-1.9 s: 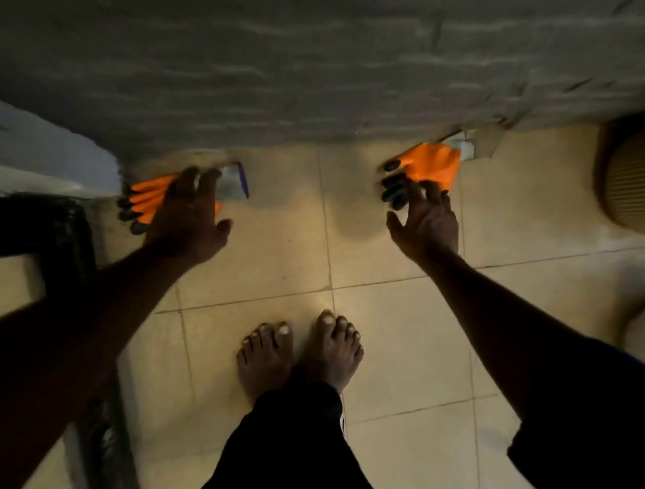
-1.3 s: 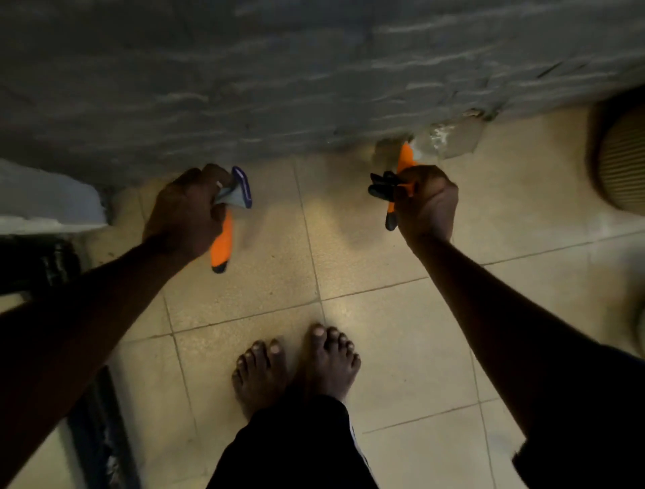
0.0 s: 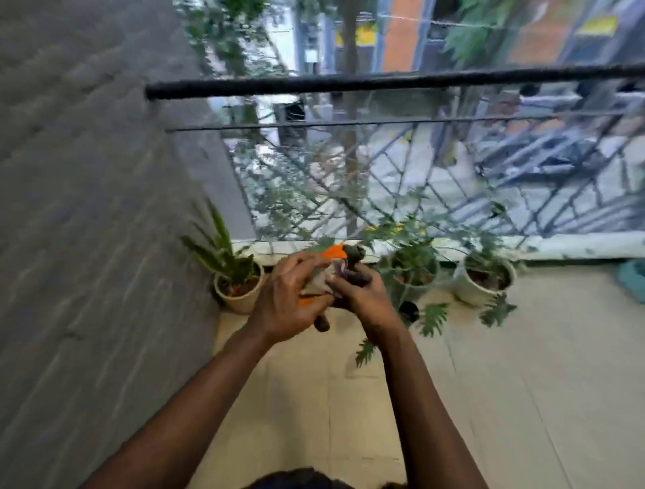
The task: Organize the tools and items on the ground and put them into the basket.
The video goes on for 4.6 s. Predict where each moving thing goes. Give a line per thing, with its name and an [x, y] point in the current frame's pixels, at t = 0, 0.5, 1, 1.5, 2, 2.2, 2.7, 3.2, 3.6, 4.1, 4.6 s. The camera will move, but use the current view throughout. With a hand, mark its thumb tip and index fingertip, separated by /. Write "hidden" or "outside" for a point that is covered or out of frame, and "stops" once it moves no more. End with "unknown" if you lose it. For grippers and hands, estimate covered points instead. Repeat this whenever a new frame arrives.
orange and black work glove: [317, 287] [596, 312] outside outside outside outside outside outside outside outside outside
orange and black work glove: [340, 255] [604, 290] outside outside outside outside outside outside outside outside outside
left hand: [325, 298]/[330, 263] [570, 316]/[564, 293] outside outside outside outside outside outside outside outside outside
right hand: [327, 282]/[330, 274] [599, 308]/[597, 295] outside outside outside outside outside outside outside outside outside

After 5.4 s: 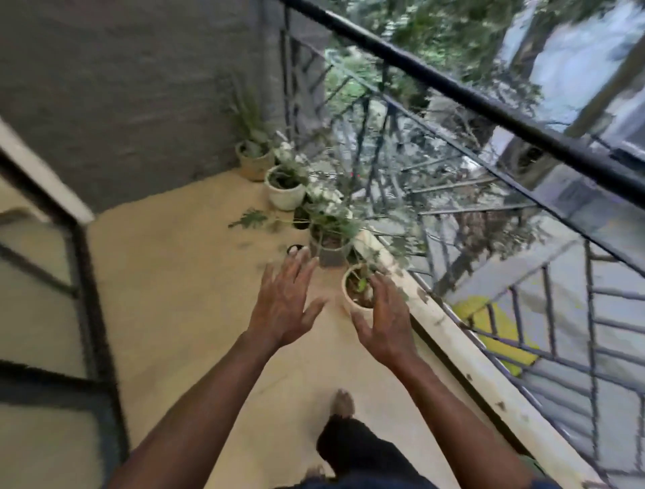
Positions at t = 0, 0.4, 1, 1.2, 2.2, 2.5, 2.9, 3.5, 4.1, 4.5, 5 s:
small black plastic pot: [301, 218] [301, 218] [301, 218] [301, 218] [301, 218] [301, 218] [301, 218] [300, 219] [232, 170] [192, 66] [203, 54]
left hand: [322, 297]/[312, 262] [179, 260]/[165, 240] [91, 204]/[79, 197] [90, 188]/[84, 184] [162, 140]/[164, 139] [180, 165]/[185, 161] [220, 201]/[221, 200] [242, 223]/[246, 215] [210, 160]/[213, 161] [164, 51]/[186, 73] [160, 23]/[201, 37]
right hand: [354, 310]/[372, 277] [227, 256]/[239, 227] [148, 204]/[154, 184] [137, 190]/[150, 175] [187, 153]/[202, 155] [205, 178]/[218, 178] [242, 207]/[257, 204] [291, 207]/[306, 204] [220, 156]/[238, 160] [172, 49]/[192, 56] [161, 25]/[184, 38]

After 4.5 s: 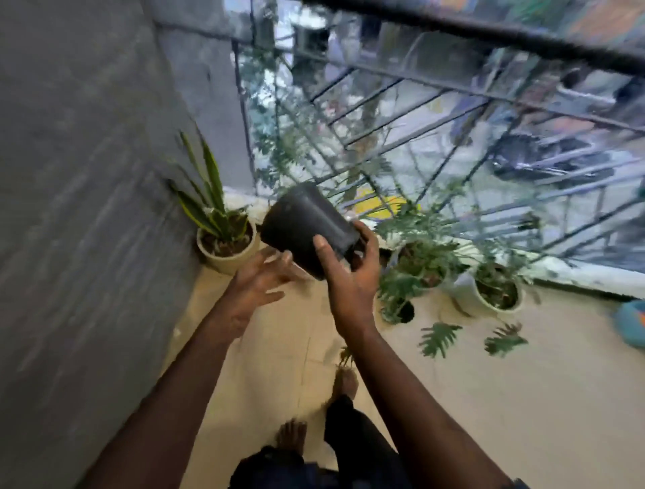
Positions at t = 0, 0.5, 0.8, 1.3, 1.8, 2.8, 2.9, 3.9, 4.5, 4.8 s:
small black plastic pot: [309, 230] [624, 247] outside outside outside outside outside outside stops
left hand: [293, 256]/[285, 247] outside/[605, 217] outside outside outside outside outside outside outside outside
right hand: [319, 241]/[350, 222] outside outside outside outside outside outside outside outside outside

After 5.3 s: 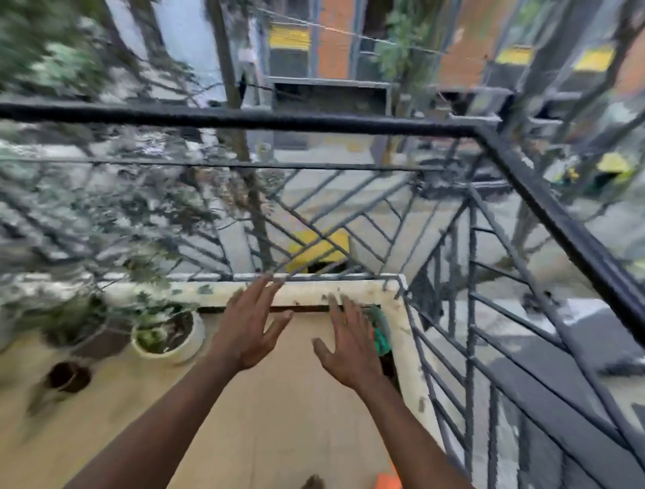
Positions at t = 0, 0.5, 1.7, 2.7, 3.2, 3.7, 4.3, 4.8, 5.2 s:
small black plastic pot: [68, 378] [68, 378] [68, 378] [66, 377] [26, 428] outside outside outside outside
left hand: [290, 311]/[283, 285] outside outside outside outside outside outside outside outside
right hand: [315, 336]/[335, 293] outside/[44, 418] outside [42, 414]/[37, 395] outside outside outside outside outside

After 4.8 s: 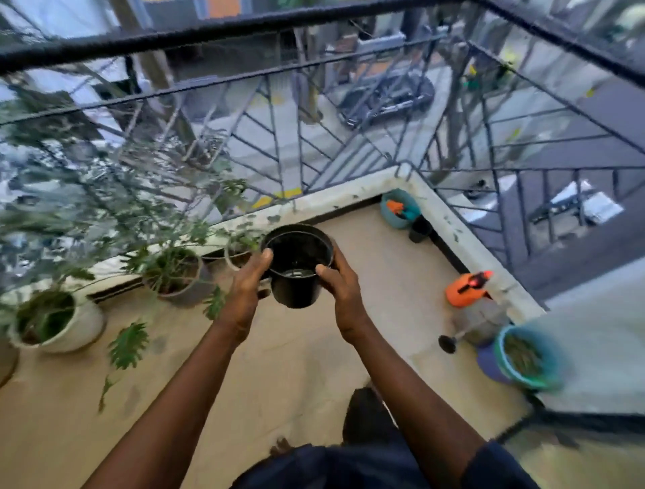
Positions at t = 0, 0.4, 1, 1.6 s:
small black plastic pot: [297, 264] [430, 224] [479, 187] [468, 188]
left hand: [270, 250]/[281, 248] [422, 209]/[412, 214] [467, 191]/[456, 188] [457, 199]/[450, 197]
right hand: [316, 265]/[317, 241] [440, 235]/[439, 212] [479, 196]/[480, 193] [470, 211]/[471, 206]

